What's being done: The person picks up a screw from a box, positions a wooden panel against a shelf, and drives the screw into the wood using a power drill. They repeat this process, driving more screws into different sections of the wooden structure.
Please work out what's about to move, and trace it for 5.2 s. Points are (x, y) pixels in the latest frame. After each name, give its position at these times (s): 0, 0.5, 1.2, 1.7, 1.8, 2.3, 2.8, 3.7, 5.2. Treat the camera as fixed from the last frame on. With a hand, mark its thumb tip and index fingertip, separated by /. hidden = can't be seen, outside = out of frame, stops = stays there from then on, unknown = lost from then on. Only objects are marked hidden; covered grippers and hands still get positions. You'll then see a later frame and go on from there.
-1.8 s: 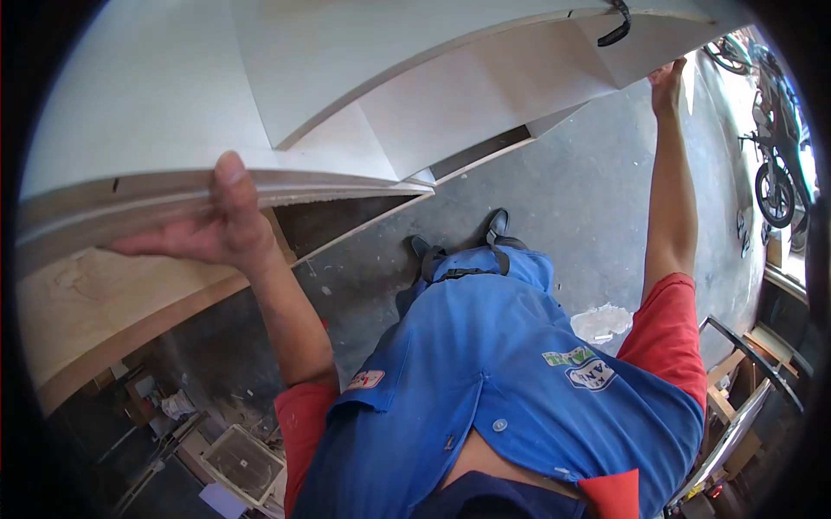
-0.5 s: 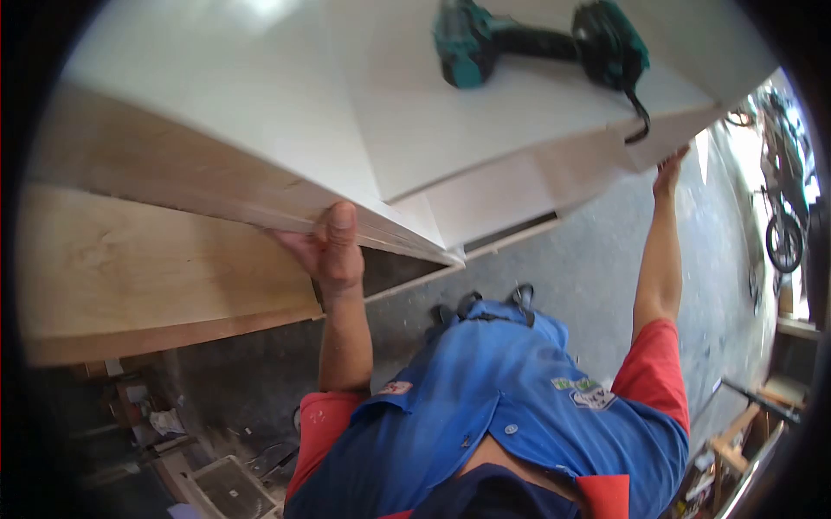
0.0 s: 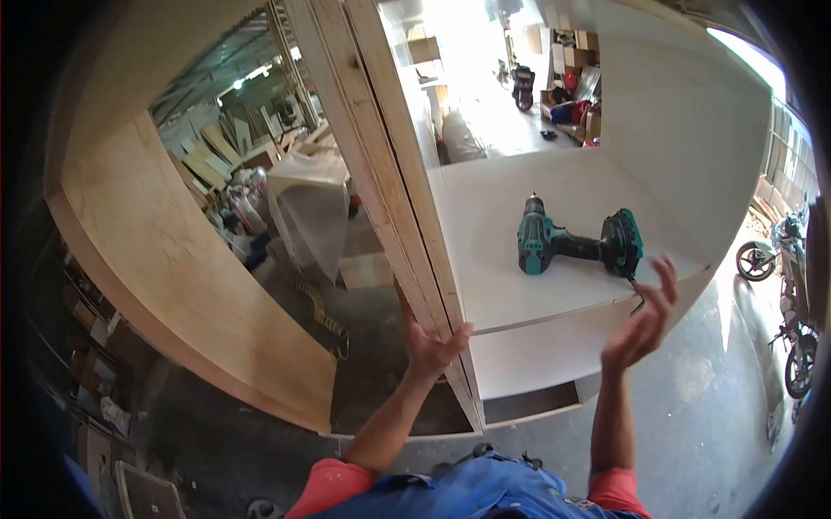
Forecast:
white wooden shelf unit: (565, 266) (585, 267) (579, 268) (576, 278) (573, 276) (558, 285) (550, 287) (576, 281) (576, 281)
left hand: (464, 321)/(413, 274) (471, 311)/(427, 272) (367, 2)/outside (390, 3)/outside (416, 26)/outside (407, 26)/outside (423, 54)/(404, 9) (461, 177)/(428, 82) unknown
right hand: (651, 311)/(643, 282) (364, 245)/(379, 211) (363, 247)/(382, 214) (360, 248)/(380, 213) (362, 248)/(382, 212) (430, 174)/(411, 140) (380, 267)/(446, 174) (545, 395)/(532, 391) unknown

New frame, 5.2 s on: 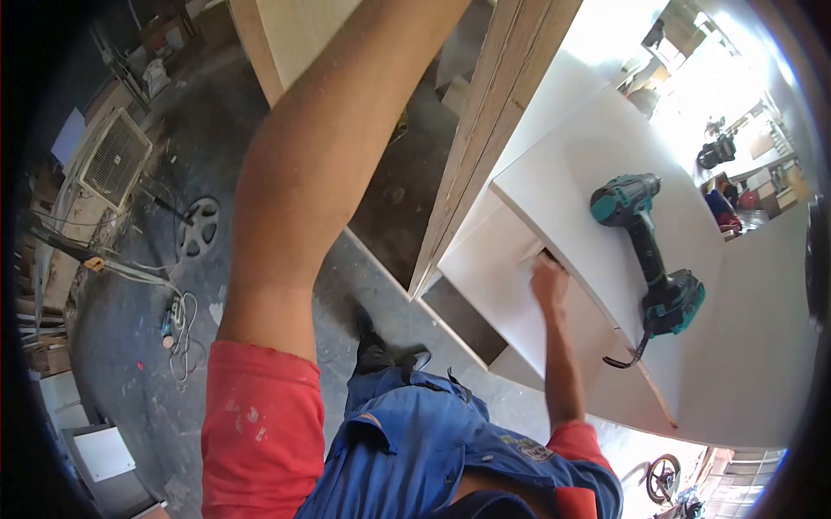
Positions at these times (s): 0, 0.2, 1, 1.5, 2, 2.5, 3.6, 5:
teal and black cordless drill: (644, 247) (644, 247) (644, 247) (644, 247) (644, 247) (644, 247) (463, 357) (467, 396)
long metal screw: hidden hidden hidden (527, 297) (452, 297) (393, 211) (408, 149) (408, 285)

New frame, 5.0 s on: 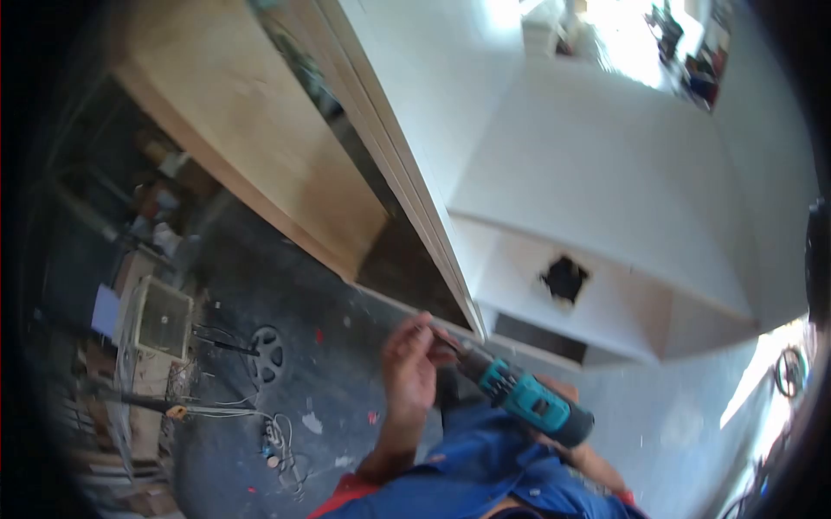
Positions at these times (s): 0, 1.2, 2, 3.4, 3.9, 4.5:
teal and black cordless drill: (530, 400) (618, 343) (687, 266) (715, 104) (715, 53) outside
long metal screw: (430, 326) (571, 173) (562, 23) outside outside outside
left hand: (421, 330)/(425, 312) (496, 228)/(488, 162) outside outside outside outside
right hand: (516, 418)/(522, 372) (609, 366)/(597, 321) (684, 264)/(659, 218) (706, 80)/(668, 55) (698, 25)/(655, 8) outside

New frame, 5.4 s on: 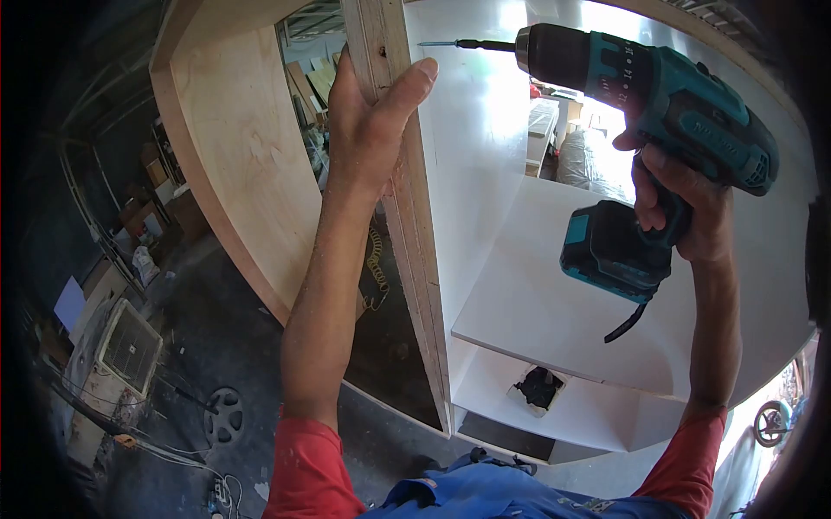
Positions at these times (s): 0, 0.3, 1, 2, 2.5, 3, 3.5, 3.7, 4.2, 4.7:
teal and black cordless drill: (665, 153) (667, 146) (660, 137) (650, 129) (649, 121) (650, 126) (655, 126) (651, 122) (646, 112) (643, 108)
long metal screw: (438, 43) (438, 43) (430, 43) (426, 43) (425, 43) (426, 43) (428, 45) (428, 42) (423, 40) (421, 41)
left hand: (434, 63)/(407, 37) (434, 62)/(405, 36) (433, 67)/(404, 41) (443, 63)/(407, 37) (444, 73)/(408, 48) (437, 71)/(408, 56) (440, 72)/(410, 57) stops
right hand: (650, 146)/(625, 140) (648, 146)/(639, 149) (638, 136)/(636, 149) (621, 138)/(617, 124) (631, 121)/(617, 111) (636, 120)/(627, 131) (631, 132)/(630, 140) (626, 132)/(621, 117) (617, 125)/(617, 124) (610, 122)/(616, 123)

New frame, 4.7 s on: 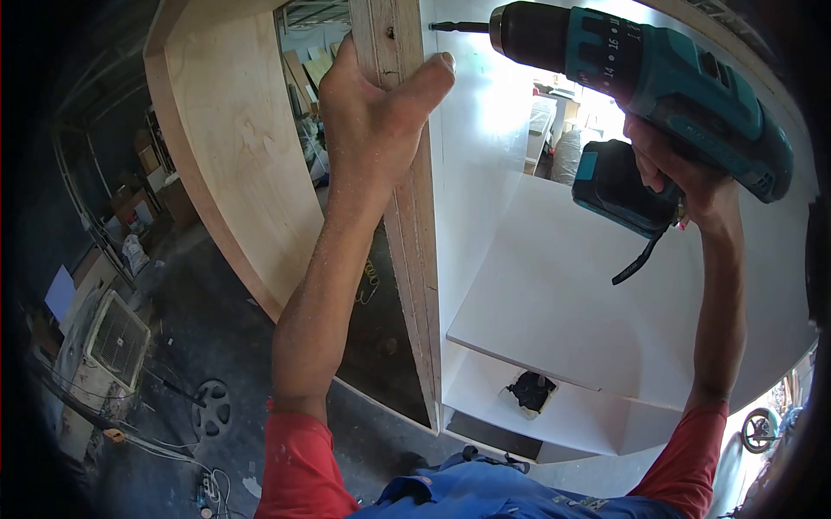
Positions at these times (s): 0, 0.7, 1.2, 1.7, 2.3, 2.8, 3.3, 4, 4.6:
teal and black cordless drill: (666, 117) (663, 109) (666, 107) (652, 365) (596, 476) (572, 493) (578, 502) (565, 489) (519, 508)
long metal screw: hidden hidden hidden hidden hidden hidden hidden (511, 456) (460, 465)
left hand: (451, 61)/(418, 48) (448, 57)/(418, 44) (435, 46)/(408, 37) unknown
right hand: (631, 129)/(635, 130) (634, 124)/(636, 119) (635, 125)/(628, 112) unknown

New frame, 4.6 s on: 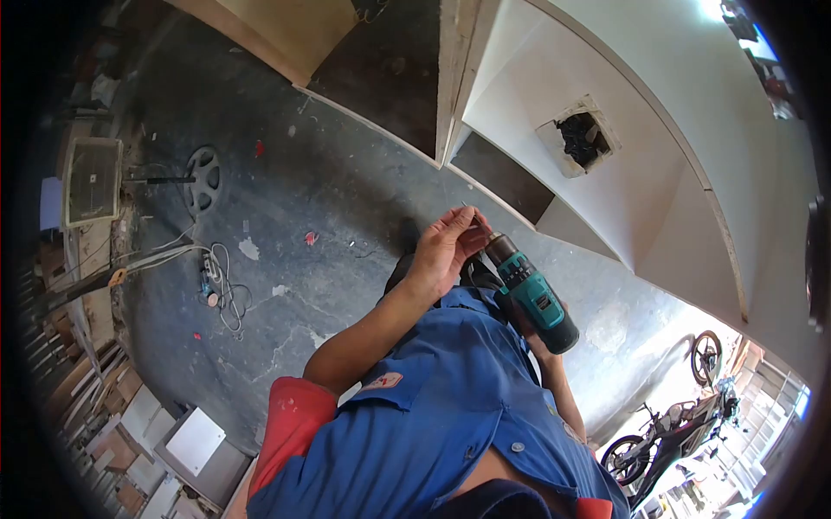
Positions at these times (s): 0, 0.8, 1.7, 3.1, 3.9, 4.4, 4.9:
teal and black cordless drill: (532, 301) (516, 300) (461, 298) hidden hidden hidden (479, 256)
long metal screw: (475, 217) (543, 249) hidden hidden hidden hidden hidden
white wooden shelf unit: (662, 91) (662, 91) (662, 91) (540, 105) (549, 108) (556, 102) (509, 117)
left hand: (465, 208)/(472, 210) (457, 138)/(443, 114) (462, 123)/(458, 107) (462, 114)/(462, 88) (473, 99)/(464, 65) (475, 101)/(467, 70) (437, 52)/(441, 26)
right hand: (515, 306)/(522, 294) (511, 299)/(520, 293) (465, 272)/(476, 274) (432, 120)/(474, 104) (437, 120)/(476, 105) (485, 93)/(488, 71) (514, 231)/(519, 227)

